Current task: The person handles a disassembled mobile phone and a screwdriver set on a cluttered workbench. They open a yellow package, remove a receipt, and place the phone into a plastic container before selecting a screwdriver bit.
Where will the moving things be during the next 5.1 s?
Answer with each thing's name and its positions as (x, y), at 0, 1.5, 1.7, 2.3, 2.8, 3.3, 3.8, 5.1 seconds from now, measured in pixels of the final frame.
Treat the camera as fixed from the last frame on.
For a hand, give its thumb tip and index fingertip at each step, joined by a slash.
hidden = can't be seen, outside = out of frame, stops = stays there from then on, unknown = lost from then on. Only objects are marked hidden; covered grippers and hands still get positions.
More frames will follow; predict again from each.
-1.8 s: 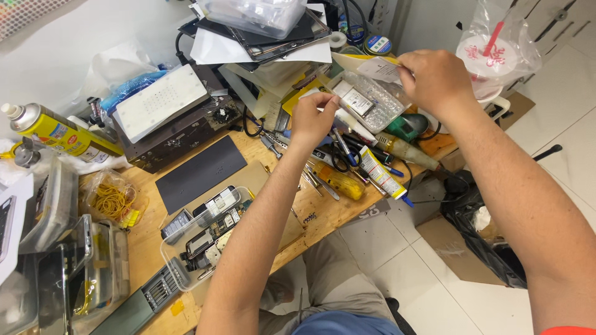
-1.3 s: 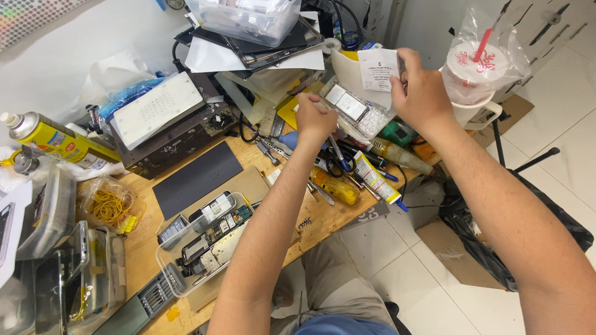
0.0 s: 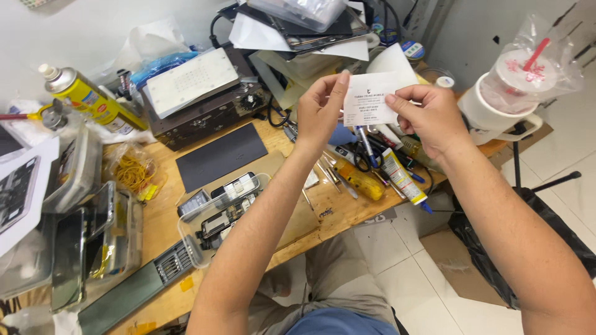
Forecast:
white printed receipt: (369, 99) (162, 200) (159, 200) (163, 208) (158, 213) (168, 213) (134, 228) (210, 225)
clear plastic container with phone parts: (222, 220) (222, 220) (222, 220) (222, 220) (222, 220) (222, 220) (222, 220) (235, 211)
disassembled phone with exposed circuit board: (228, 214) (231, 213) (231, 213) (253, 200) stops
small dark screwdriver bit: hidden hidden hidden hidden hidden hidden (202, 235) (276, 182)
left hand: (346, 82)/(348, 82) (147, 213)/(142, 205) (144, 212)/(139, 204) (152, 218)/(142, 209) (144, 223)/(136, 215) (152, 223)/(142, 214) (117, 238)/(105, 229) (221, 247)/(192, 207)
right hand: (389, 101)/(391, 105) (265, 211)/(267, 208) (263, 212)/(268, 209) (215, 251)/(216, 245) (202, 241)/(203, 239) (225, 237)/(226, 233) (210, 234)/(209, 236) (277, 182)/(275, 185)

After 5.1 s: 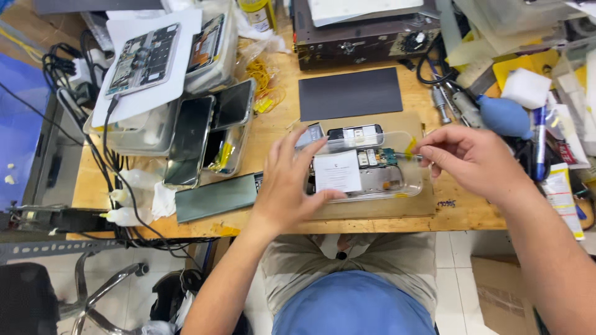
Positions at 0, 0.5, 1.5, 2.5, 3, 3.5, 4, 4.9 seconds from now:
white printed receipt: (337, 172) (365, 171) (486, 151) hidden hidden hidden hidden hidden
clear plastic container with phone parts: (363, 167) (392, 172) (522, 170) outside hidden hidden hidden hidden
disassembled phone with exposed circuit board: (374, 158) (396, 163) (521, 163) outside hidden hidden hidden hidden
white and yellow flat package: hidden outside (591, 87) hidden hidden hidden hidden hidden
gray screwdriver handle: (402, 155) (402, 155) (402, 155) (402, 155) (402, 155) (402, 155) (392, 167) (376, 173)
small dark screwdriver bit: (416, 154) (475, 162) hidden hidden hidden (357, 180) (360, 170) (385, 135)
left hand: (341, 199)/(324, 146) (365, 207)/(381, 154) (459, 189)/(523, 139) (575, 122)/outside (305, 171)/(310, 159) (327, 202)/(327, 184) (361, 172)/(354, 172) (266, 216)/(253, 199)
right hand: (419, 153)/(412, 155) (485, 175)/(465, 162) (583, 123)/(589, 118) outside (378, 181)/(373, 165) (368, 177)/(372, 165) (404, 179)/(410, 175) (383, 180)/(380, 169)

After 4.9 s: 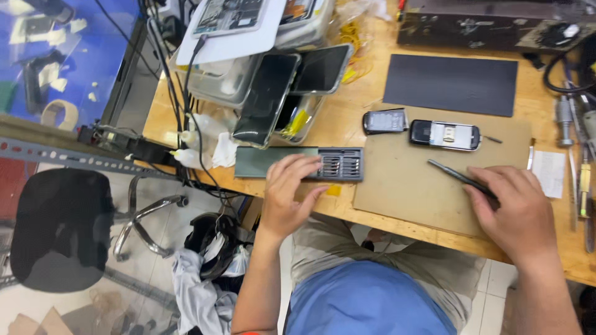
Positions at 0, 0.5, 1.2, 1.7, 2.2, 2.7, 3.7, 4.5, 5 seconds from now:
gray screwdriver bit tray: (339, 165) (335, 162) (370, 176) (372, 177) (374, 161) (375, 159) (376, 161) (374, 161) (371, 162)
gray-green metal screwdriver case sleeve: (265, 163) (282, 162) (283, 166) (272, 164) stops
gray screwdriver handle: (462, 179) (476, 183) stops
left hand: (330, 191)/(322, 170) (300, 190)/(293, 154) (305, 192)/(296, 168) (344, 199)/(343, 160) (347, 183)/(348, 147) (353, 176)/(357, 155) (348, 166)/(348, 165) (328, 173)/(323, 188) unknown
right hand: (467, 188)/(469, 175) (335, 187)/(330, 143) (382, 199)/(382, 161) (370, 197)/(381, 168) (383, 185)/(394, 160) (396, 175)/(402, 161) (396, 177)/(400, 167) (398, 176)/(403, 168) (406, 175)/(406, 169)

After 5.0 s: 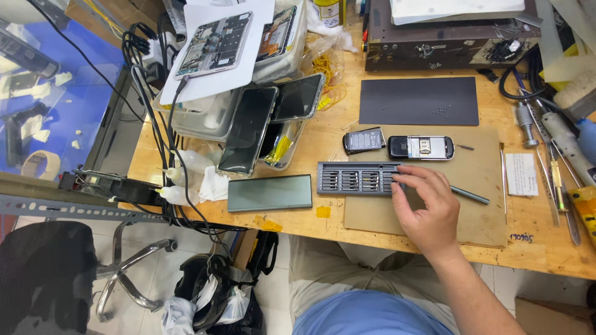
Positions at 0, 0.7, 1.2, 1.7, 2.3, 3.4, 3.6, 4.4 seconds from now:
gray screwdriver bit tray: (359, 179) (361, 179) (370, 178) (379, 176) (382, 176) (370, 177) stops
small silver screwdriver bit: hidden hidden hidden hidden hidden (414, 141) (427, 129) (412, 131)
right hand: (394, 188)/(394, 182) (405, 182)/(402, 177) (434, 176)/(432, 170) (433, 176)/(430, 171) (434, 176)/(430, 171) (416, 154)/(423, 144) (433, 131)/(434, 128) (416, 130)/(415, 130)

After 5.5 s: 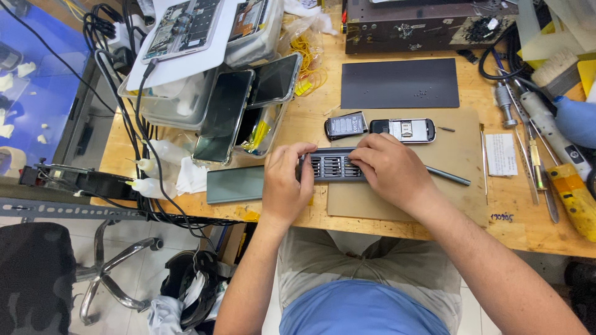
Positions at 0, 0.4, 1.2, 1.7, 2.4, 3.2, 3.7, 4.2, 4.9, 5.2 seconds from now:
small silver screwdriver bit: hidden hidden hidden hidden hidden (368, 151) (378, 142) (385, 117) (393, 117) (397, 115)
metal tweezers: (528, 171) (528, 171) (531, 175) (578, 175) (421, 160) (439, 142) (457, 141) (489, 129) (481, 135) (481, 136)
left hand: (307, 162)/(316, 152) (326, 174)/(347, 164) (327, 182)/(348, 176) (344, 198)/(357, 187) (318, 184)/(333, 181) (364, 161)/(366, 152) (374, 146)/(380, 148) (383, 123)/(382, 109) (393, 117)/(394, 118) (397, 118)/(396, 117)
right hand: (356, 164)/(354, 163) (386, 137)/(382, 135) (534, 200)/(545, 196) (591, 184)/(581, 186) (402, 167)/(401, 163) (414, 151)/(416, 148) (436, 143)/(438, 143) (453, 132)/(459, 129) (450, 136)/(456, 132) (450, 136)/(457, 132)

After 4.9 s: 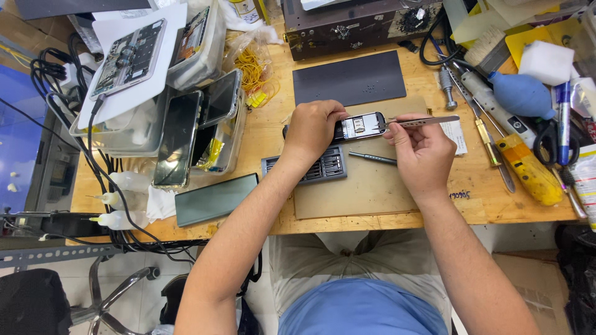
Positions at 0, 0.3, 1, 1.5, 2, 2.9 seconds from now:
gray screwdriver bit tray: (309, 167) (309, 167) (309, 167) (309, 167) (309, 167) (305, 182)
gray-green metal screwdriver case sleeve: (217, 199) (217, 199) (217, 199) (217, 199) (210, 204) (246, 195)
gray screwdriver handle: (378, 158) (378, 158) (378, 158) (378, 158) (383, 165) (393, 165)
metal tweezers: (421, 122) (421, 123) (486, 159) (475, 154) (475, 165) (475, 165)
left hand: (346, 116)/(346, 116) (349, 116)/(347, 115) (341, 117)/(346, 124) (345, 121)/(348, 115) (280, 202)/(273, 176) (257, 219)/(232, 202)
right hand: (395, 127)/(400, 122) (395, 127)/(401, 122) (467, 146)/(471, 144) (449, 186)/(462, 165) (406, 180)/(407, 164) (312, 205)/(294, 170)

